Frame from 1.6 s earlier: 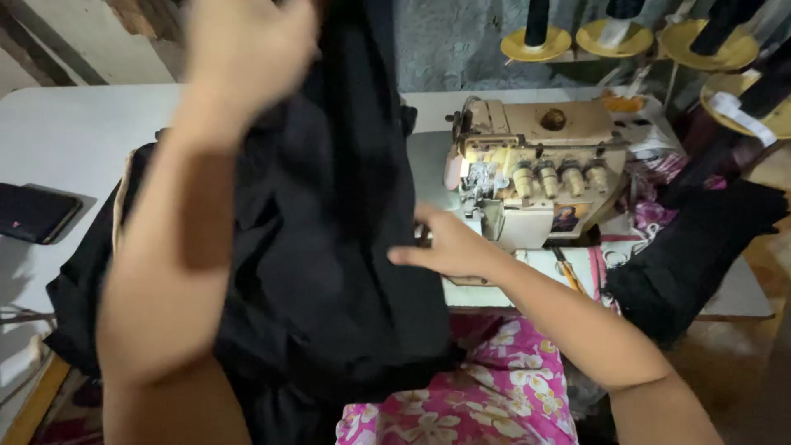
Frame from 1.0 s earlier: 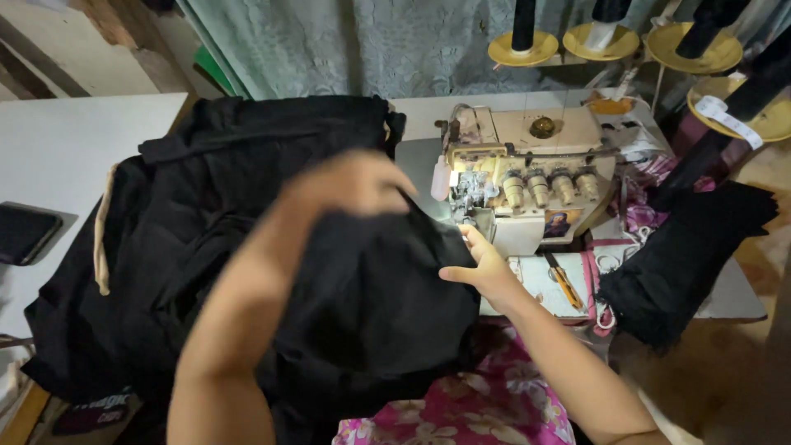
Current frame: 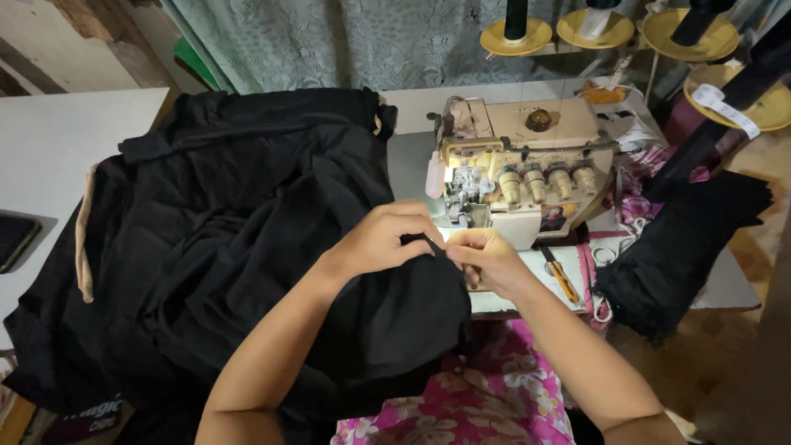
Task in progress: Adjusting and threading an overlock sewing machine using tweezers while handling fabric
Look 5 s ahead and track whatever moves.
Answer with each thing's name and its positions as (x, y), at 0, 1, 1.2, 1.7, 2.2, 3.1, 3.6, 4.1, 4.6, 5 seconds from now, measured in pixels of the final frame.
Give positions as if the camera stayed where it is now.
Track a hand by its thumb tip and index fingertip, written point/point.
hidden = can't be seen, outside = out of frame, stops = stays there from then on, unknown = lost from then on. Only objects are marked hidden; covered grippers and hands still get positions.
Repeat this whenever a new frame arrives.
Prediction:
black garment: (321, 278) (321, 274) (321, 272) (319, 295) (309, 301) (320, 288) (329, 284) (302, 261) (305, 257) (311, 254)
left hand: (442, 246)/(437, 249) (446, 237)/(439, 224) (438, 238)/(433, 234) (385, 174)/(381, 172) (369, 172)/(367, 167) (338, 138)/(329, 143) (354, 139)/(350, 138) (437, 215)/(429, 213) (454, 260)/(455, 227) (452, 244)/(445, 238)
right hand: (450, 250)/(444, 252) (445, 252)/(456, 222) (435, 268)/(463, 235) (448, 331)/(428, 311) (421, 279)/(433, 286) (441, 268)/(461, 285) (446, 269)/(449, 250) (452, 342)/(466, 351) (450, 364)/(461, 371) (455, 352)/(466, 358)

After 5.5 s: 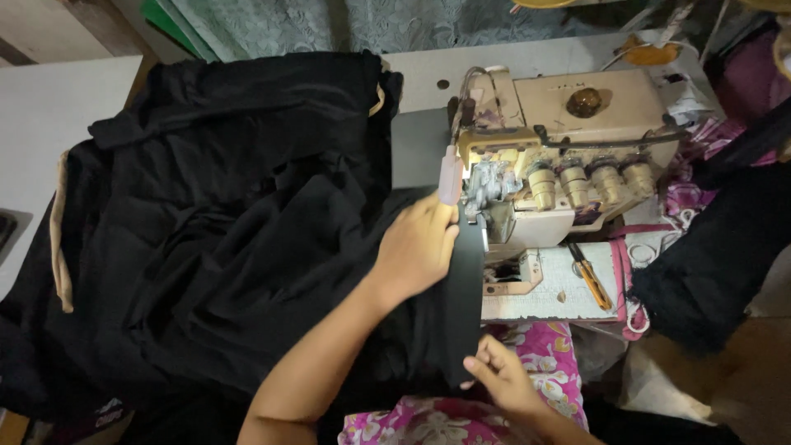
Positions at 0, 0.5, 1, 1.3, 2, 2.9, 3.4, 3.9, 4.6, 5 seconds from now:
black garment: (303, 260) (293, 255) (295, 256) (312, 263) (306, 264) (311, 266) (315, 262) (315, 278) (305, 250) (302, 251)
left hand: (454, 230)/(451, 225) (435, 155)/(444, 143) (431, 176)/(421, 194) (472, 386)/(467, 370) outside outside (377, 407)/(411, 380) outside/(355, 389) (390, 317)/(357, 318) (404, 287)/(352, 294)
right hand: (466, 360)/(482, 367) (473, 284)/(484, 276) (459, 316)/(479, 286) (476, 407)/(476, 380) outside outside outside outside (478, 349)/(483, 358) (473, 318)/(472, 321)

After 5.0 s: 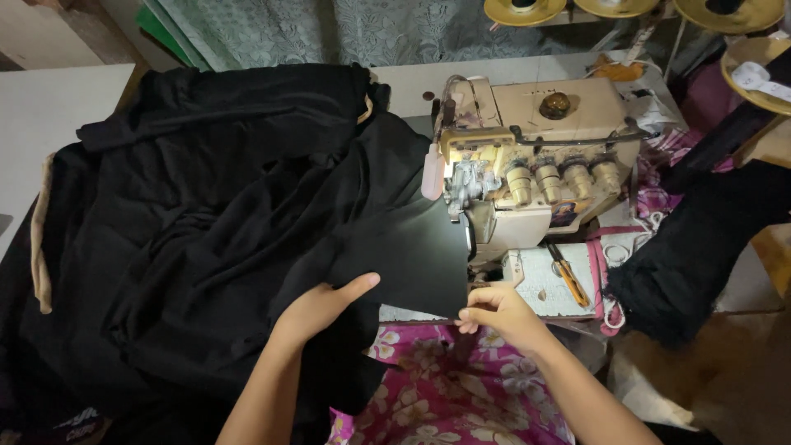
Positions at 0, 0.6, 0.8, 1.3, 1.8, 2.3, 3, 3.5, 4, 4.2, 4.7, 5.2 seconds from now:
black garment: (290, 253) (286, 253) (282, 257) (282, 257) (280, 259) (281, 231) stops
orange-handled thread snips: (569, 274) (569, 274) (569, 274) (569, 274) (569, 274) (569, 274) (569, 274) (569, 274) (612, 290) outside outside outside
left hand: (390, 277)/(340, 289) (308, 385)/(347, 365) (446, 271)/(453, 245) (435, 243)/(443, 226) (431, 232)/(441, 217) (438, 291)/(454, 283) (738, 171)/(748, 138) (749, 136)/(755, 109) (725, 127)/(746, 105) (727, 138)/(751, 104) (729, 140)/(765, 106) (727, 141)/(764, 107)
right hand: (458, 313)/(457, 316) (458, 305)/(458, 310) (457, 302)/(459, 309) (460, 305)/(462, 313) (456, 294)/(460, 305) (624, 236)/(624, 228) outside (623, 261)/(627, 261) (617, 300)/(631, 316) (790, 185)/(765, 206) (776, 129)/(765, 167) (767, 131)/(761, 165)

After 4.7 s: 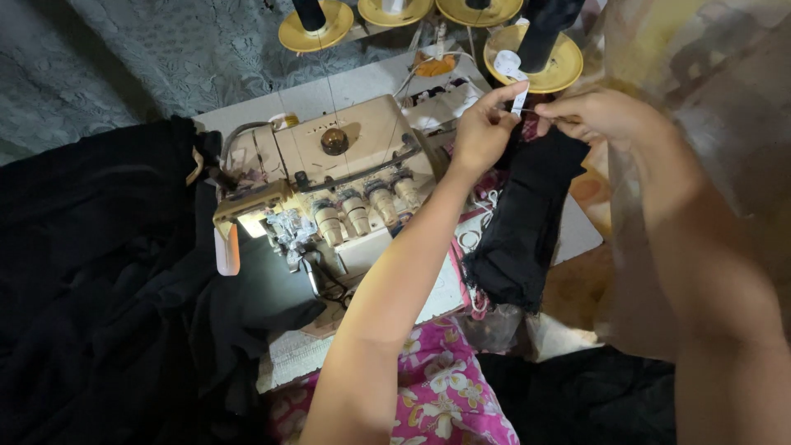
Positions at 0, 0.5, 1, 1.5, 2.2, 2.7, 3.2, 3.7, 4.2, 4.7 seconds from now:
black garment: (136, 315) (136, 315) (136, 315) (136, 315) (136, 315) (136, 315) (124, 350) (118, 351) (108, 356) (109, 355)
orange-handled thread snips: (549, 116) (546, 117) (545, 118) (566, 176) (421, 282) stops
small white label piece: hidden hidden hidden hidden (349, 347) (338, 348) (331, 316) (332, 326) (319, 318) (306, 272)
left hand: (514, 118)/(527, 85) (513, 119)/(526, 86) (514, 118)/(526, 84) (497, 203)/(514, 172) (346, 350)/(330, 330) (338, 352)/(318, 335) (308, 328)/(316, 317) (297, 333)/(298, 338) (240, 291)/(243, 290) (241, 294)/(257, 294)
right hand: (532, 107)/(538, 139) (528, 109)/(536, 138) (531, 110)/(535, 137) (560, 175)/(572, 177) (373, 348)/(372, 336) (341, 343)/(349, 350) (334, 317)/(337, 318) (334, 323)/(336, 327) (319, 313)/(326, 317) (313, 274)/(312, 268)

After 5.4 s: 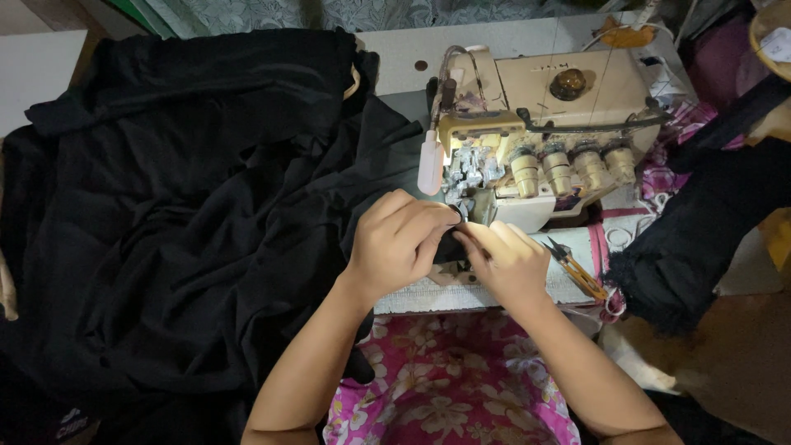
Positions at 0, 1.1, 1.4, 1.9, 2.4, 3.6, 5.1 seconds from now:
left hand: (449, 213)/(459, 219) (450, 214)/(459, 218) (450, 212)/(460, 218) (448, 212)/(460, 218) (449, 213)/(458, 219) (446, 278)/(454, 280) (415, 256)/(432, 252)
right hand: (461, 232)/(467, 231) (462, 232)/(467, 218) (463, 231)/(466, 221) (465, 230)/(464, 221) (464, 232)/(459, 222) (458, 282)/(456, 281) (458, 264)/(475, 261)

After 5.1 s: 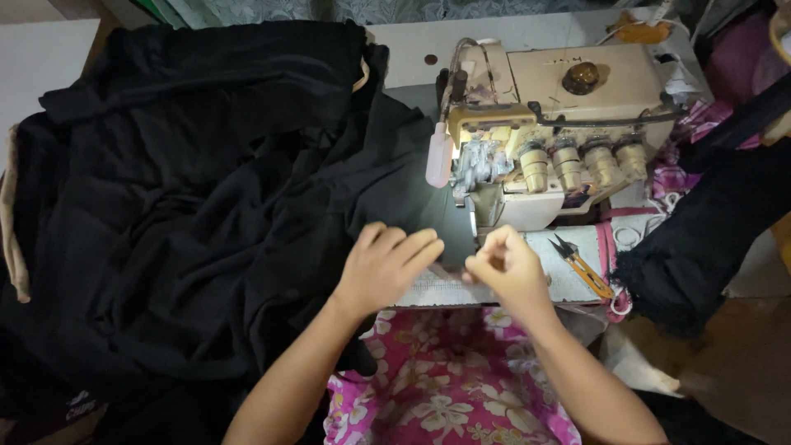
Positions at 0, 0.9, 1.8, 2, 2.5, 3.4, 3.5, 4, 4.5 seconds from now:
black garment: (260, 235) (246, 241) (245, 247) (245, 246) (230, 256) (237, 264) (237, 264) (241, 260) (259, 251)
orange-handled thread snips: (581, 266) (573, 261) (547, 268) (515, 258) (460, 221) (455, 248) (453, 242) (469, 245) (461, 286)
left hand: (423, 249)/(439, 245) (432, 248)/(416, 214) (422, 202)/(404, 198) (409, 204)/(398, 205) (389, 219)/(384, 217) (371, 386)/(363, 380) (367, 388)/(358, 378) (384, 391)/(391, 366) (414, 227)/(422, 204)
right hand: (465, 258)/(481, 256) (560, 277)/(577, 252) (562, 265)/(554, 263) (507, 268)/(512, 240) (461, 217)/(478, 213) (453, 242)/(468, 225) (452, 238)/(467, 222) (464, 237)/(481, 249) (429, 278)/(461, 283)

